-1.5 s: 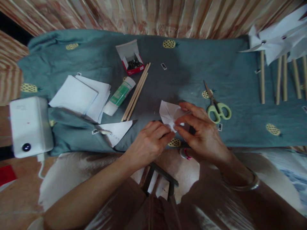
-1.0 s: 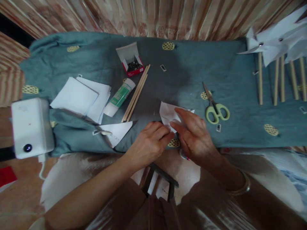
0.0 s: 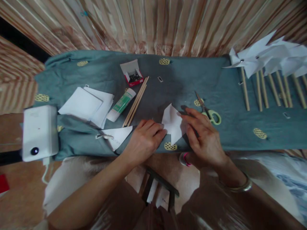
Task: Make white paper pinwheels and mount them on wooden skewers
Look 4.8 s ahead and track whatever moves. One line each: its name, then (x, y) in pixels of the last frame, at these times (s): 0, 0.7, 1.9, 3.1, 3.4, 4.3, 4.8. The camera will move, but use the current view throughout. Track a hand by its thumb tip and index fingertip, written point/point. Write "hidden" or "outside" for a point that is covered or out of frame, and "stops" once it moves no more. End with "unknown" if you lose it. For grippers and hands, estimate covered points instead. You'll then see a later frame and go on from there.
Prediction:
left hand: (164, 135)/(166, 132) (170, 138)/(171, 132) (172, 145)/(174, 140) (172, 143)/(172, 142) stops
right hand: (189, 127)/(180, 116) (190, 132)/(180, 126) (180, 134)/(176, 136) (177, 131)/(175, 131) (176, 131)/(174, 131) (177, 133)/(170, 131) (178, 136)/(169, 132)

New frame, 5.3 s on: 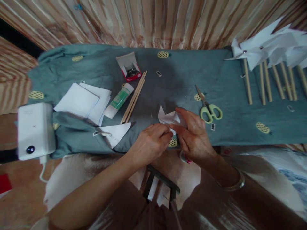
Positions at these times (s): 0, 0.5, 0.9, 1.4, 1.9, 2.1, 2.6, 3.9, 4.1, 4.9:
white paper pinwheel: (169, 119) (173, 122) (172, 122) (174, 118) (167, 107) (161, 112) (159, 112) (161, 117) stops
left hand: (171, 138)/(171, 138) (165, 135)/(168, 132) (161, 129)/(165, 127) (162, 126)/(162, 108) (165, 117)/(165, 108) (162, 114)/(161, 112) (159, 111)/(157, 111) (164, 117)/(162, 121) (165, 118)/(164, 119) (166, 120)/(164, 116)
right hand: (178, 131)/(169, 127) (190, 123)/(182, 115) (189, 125)/(183, 120) (187, 123)/(188, 118) (187, 116)/(189, 110) (180, 118)/(182, 112) (182, 121)/(177, 118) (173, 135)/(170, 135) (172, 130)/(169, 132) (171, 123)/(169, 126)

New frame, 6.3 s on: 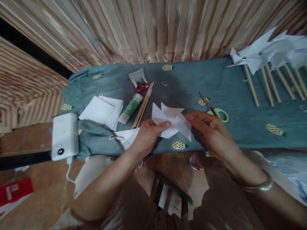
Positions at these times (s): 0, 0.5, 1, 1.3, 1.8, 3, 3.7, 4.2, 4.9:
white paper pinwheel: (172, 122) (175, 126) (174, 125) (174, 128) (174, 128) (174, 129) (173, 128) (175, 128) (176, 129)
left hand: (174, 124)/(172, 122) (175, 131)/(173, 133) (174, 130)/(173, 130) (176, 129)/(174, 127) (177, 131)/(174, 128) (177, 130)/(175, 128) (175, 130)/(173, 126) (176, 131)/(173, 128) (178, 132)/(175, 129)
right hand: (186, 117)/(183, 120) (192, 109)/(191, 116) (179, 122)/(181, 123) (177, 124)/(179, 125) (175, 125)/(177, 125) (174, 124)/(177, 124) (177, 123)/(180, 120) (180, 126)/(179, 104) (175, 127)/(178, 108)

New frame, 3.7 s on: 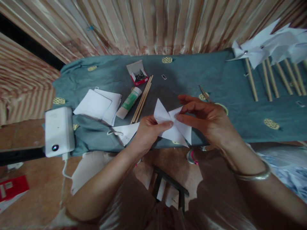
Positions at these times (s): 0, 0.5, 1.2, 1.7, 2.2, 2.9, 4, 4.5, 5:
white paper pinwheel: (173, 123) (175, 123) (176, 123) (175, 123) (167, 113) stops
left hand: (175, 124)/(174, 120) (176, 126)/(173, 122) (178, 126)/(175, 123) (175, 124)/(173, 121) (167, 113)/(165, 114) (170, 116)/(169, 118) (174, 116)/(170, 115) stops
right hand: (177, 117)/(181, 114) (181, 120)/(180, 98) (176, 121)/(178, 102) (179, 116)/(182, 99) (186, 127)/(179, 123) (179, 129)/(176, 132) (178, 119)/(177, 123) stops

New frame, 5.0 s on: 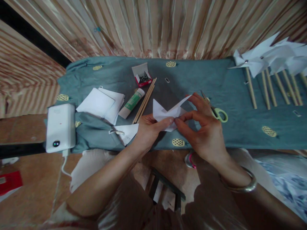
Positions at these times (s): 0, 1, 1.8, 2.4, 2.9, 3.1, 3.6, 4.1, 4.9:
white paper pinwheel: (171, 116) (171, 116) (170, 116) (171, 117) (172, 118) (172, 118) (173, 119) (174, 124) (174, 124)
left hand: (176, 119)/(172, 119) (176, 119)/(171, 121) (175, 118)/(172, 119) (175, 121)/(172, 123) (175, 121)/(172, 123) (177, 120)/(172, 122) (177, 121)/(172, 122) (179, 124)/(173, 127) (179, 128)/(173, 127)
right hand: (178, 120)/(179, 125) (177, 120)/(179, 124) (178, 120)/(178, 124) (178, 120)/(178, 124) (179, 120)/(182, 125) (180, 121)/(184, 125) (182, 119)/(189, 111) (177, 124)/(182, 108) (175, 125)/(180, 109)

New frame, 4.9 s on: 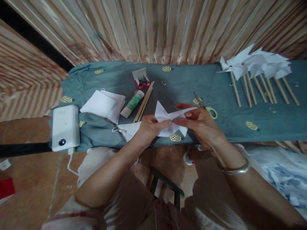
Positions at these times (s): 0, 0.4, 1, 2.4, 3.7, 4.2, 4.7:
white paper pinwheel: (172, 120) (169, 119) (82, 70) (88, 71) (96, 71) (98, 74) (100, 75)
left hand: (176, 122)/(171, 122) (173, 121)/(168, 119) (87, 74)/(84, 77) (90, 70)/(93, 76) (98, 72)/(101, 75) (99, 74)/(103, 76) (100, 74)/(103, 77)
right hand: (173, 120)/(176, 107) (173, 117)/(175, 104) (171, 102)/(170, 101) (140, 81)/(140, 84) (139, 85)/(139, 86) unknown

